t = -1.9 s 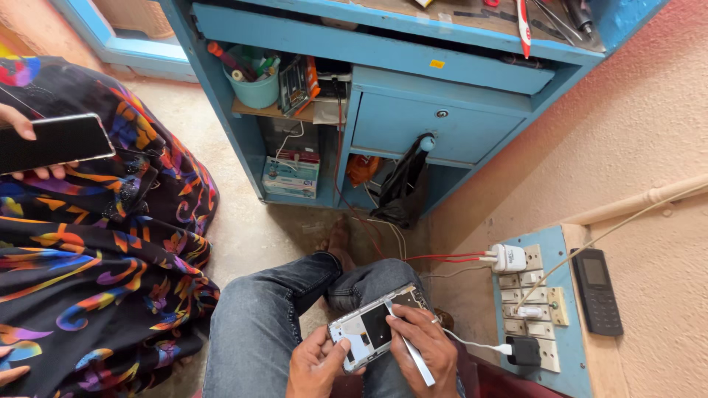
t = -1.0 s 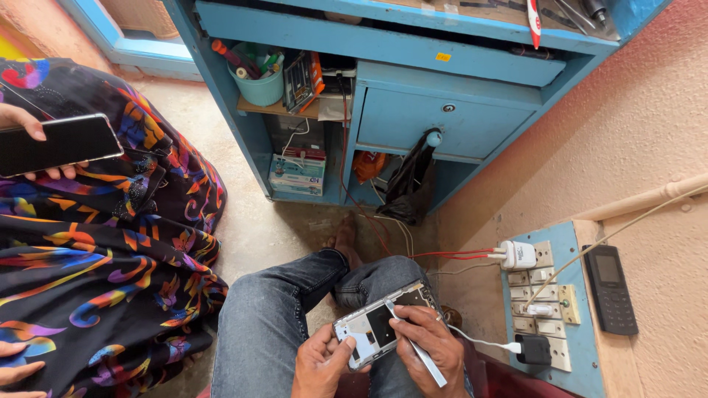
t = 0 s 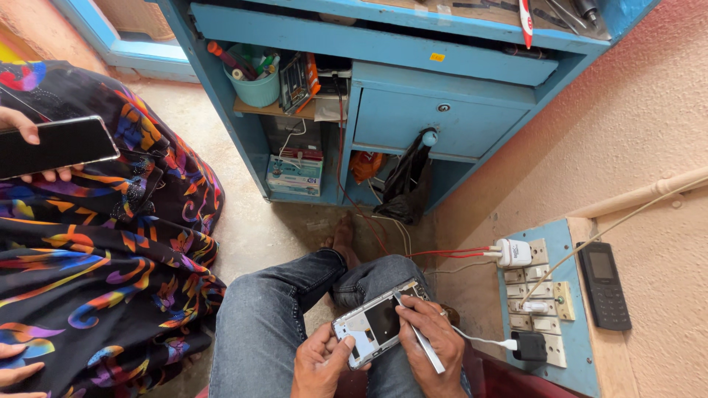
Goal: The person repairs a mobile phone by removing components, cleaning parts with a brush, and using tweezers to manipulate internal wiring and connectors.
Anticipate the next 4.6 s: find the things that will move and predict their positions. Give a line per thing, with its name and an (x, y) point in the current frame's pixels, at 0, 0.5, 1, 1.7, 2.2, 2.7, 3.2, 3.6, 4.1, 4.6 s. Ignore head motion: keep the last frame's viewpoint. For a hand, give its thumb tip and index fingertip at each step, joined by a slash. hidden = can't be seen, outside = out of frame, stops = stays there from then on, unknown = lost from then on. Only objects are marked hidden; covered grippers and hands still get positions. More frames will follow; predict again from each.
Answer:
opened smartphone frame: (381, 323) (380, 323) (380, 322) (380, 329) (382, 330) (391, 321) (387, 333) (393, 336) (412, 321) (385, 334)
flat metal scraping tool: (421, 337) (423, 334) (432, 327) (436, 300) (399, 294) (431, 275) (485, 273) (548, 68) (496, 195) (458, 286)
left hand: (348, 339)/(354, 324) (350, 339)/(355, 323) (348, 340)/(353, 323) (352, 347)/(353, 330) (353, 343)/(356, 328) (351, 340)/(354, 325) (354, 344)/(352, 341) (367, 294)/(364, 293) (375, 255)/(371, 255) (359, 333)/(361, 328)
right hand: (402, 321)/(402, 306) (406, 318)/(406, 303) (415, 310)/(415, 294) (421, 300)/(422, 288) (401, 297)/(397, 286) (426, 279)/(427, 273) (465, 278)/(457, 278) (513, 73)/(510, 102) outside (467, 275)/(442, 275)

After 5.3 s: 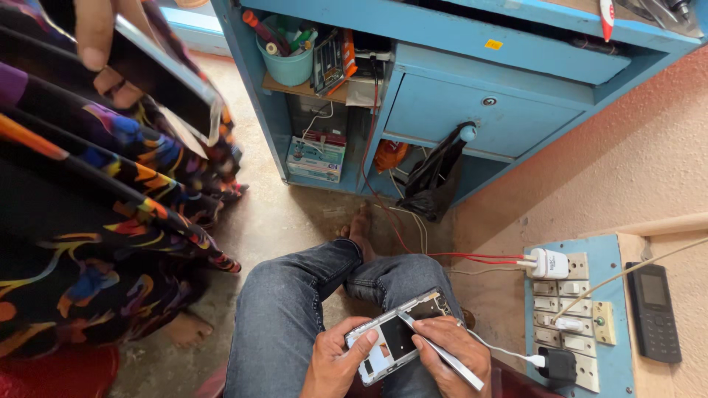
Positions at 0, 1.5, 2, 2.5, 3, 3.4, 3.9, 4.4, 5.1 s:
opened smartphone frame: (399, 336) (401, 332) (402, 332) (400, 332) (404, 343) (405, 340) (408, 350) (406, 346) (404, 340)
flat metal scraping tool: (442, 354) (455, 344) (475, 338) (450, 349) (438, 311) (437, 302) (442, 321) (414, 294) (504, 303)
left hand: (374, 333)/(378, 327) (377, 332)/(383, 324) (377, 329)/(382, 323) (375, 327)/(381, 320) (383, 336)/(385, 329) (381, 331)/(387, 325) (385, 342)/(384, 329) (401, 260)/(398, 252) (377, 332)/(382, 325)
right hand: (417, 343)/(419, 324) (430, 322)/(437, 306) (451, 314)/(452, 299) (425, 330)/(433, 319) (416, 311)/(411, 302) (425, 299)/(421, 293) (432, 321)/(431, 318) (417, 321)/(424, 320) (490, 295)/(492, 284)

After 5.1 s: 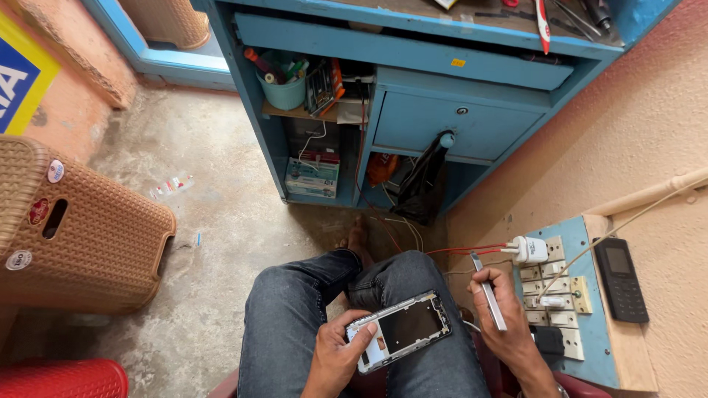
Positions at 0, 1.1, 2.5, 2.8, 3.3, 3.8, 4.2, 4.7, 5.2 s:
opened smartphone frame: (398, 332) (398, 331) (399, 328) (397, 328) (400, 325) (407, 319) stops
flat metal scraping tool: (489, 293) (455, 338) (444, 322) (445, 322) (443, 318) (404, 349) (399, 353) (413, 357) (406, 361)
left hand: (374, 325)/(378, 319) (375, 327)/(380, 322) (358, 317)/(352, 319) (346, 307)/(348, 312) (348, 326)/(348, 315) (369, 342)/(371, 324) stops
right hand: (475, 286)/(477, 276) (441, 329)/(435, 307) (430, 321)/(422, 305) (431, 319)/(422, 304) (431, 317)/(425, 302) (385, 343)/(385, 328) (379, 344)/(379, 331) (386, 340)/(385, 326) (389, 335)/(388, 326)

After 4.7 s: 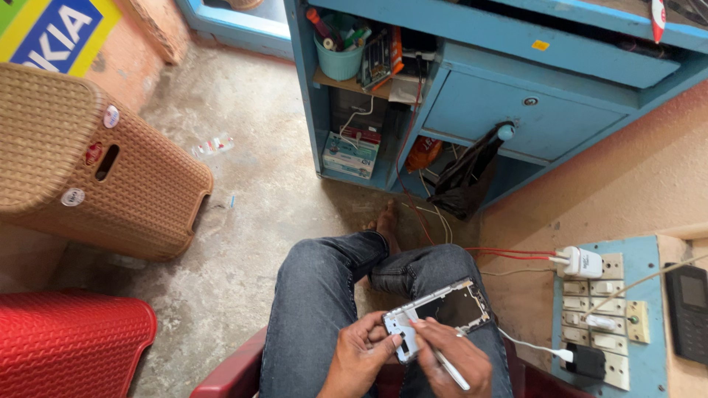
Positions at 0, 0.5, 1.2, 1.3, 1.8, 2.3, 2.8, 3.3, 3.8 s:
opened smartphone frame: (437, 320) (435, 318) (432, 318) (432, 318) (431, 317) (426, 318) stops
flat metal scraping tool: (444, 360) (436, 363) (453, 345) (431, 372) (448, 348) (475, 331) (468, 333) (466, 329) (495, 329)
right hand: (415, 338)/(418, 324) (420, 333)/(421, 324) (430, 329)/(431, 317) (409, 342)/(411, 330) (434, 329)/(435, 317) (457, 316)/(460, 300) (457, 324)/(455, 303) (455, 320)/(455, 300) (479, 311)/(485, 297)

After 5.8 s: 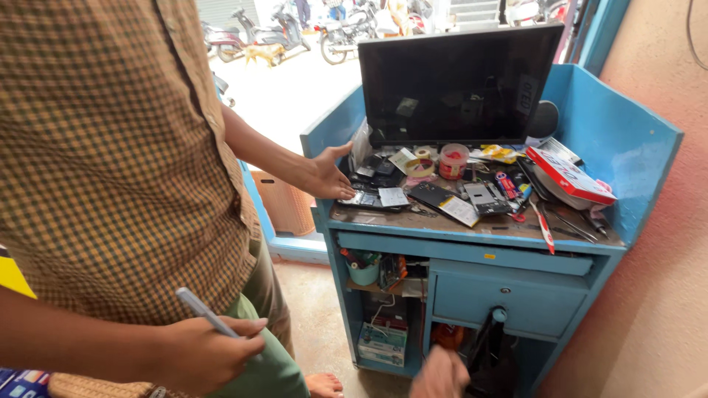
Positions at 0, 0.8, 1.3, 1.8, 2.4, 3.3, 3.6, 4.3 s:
left hand: (280, 303)/(278, 310) (505, 220)/(506, 212) outside outside outside stops

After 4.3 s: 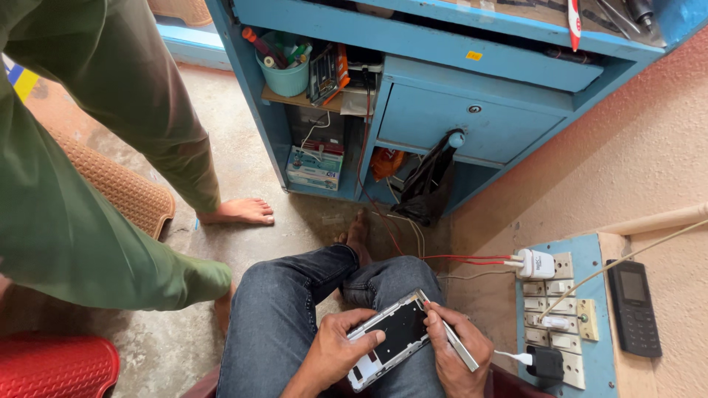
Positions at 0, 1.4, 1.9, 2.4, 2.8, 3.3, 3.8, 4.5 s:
flat metal scraping tool: (450, 335) (450, 332) (438, 341) (443, 339) (430, 345) (416, 354) (436, 341) (459, 333)
right hand: (432, 315)/(435, 303) (429, 313)/(431, 303) (420, 319)/(422, 308) (423, 316)/(427, 306) (412, 326)/(413, 314) (402, 336)/(403, 323) (418, 319)/(420, 309) (442, 311)/(446, 301)

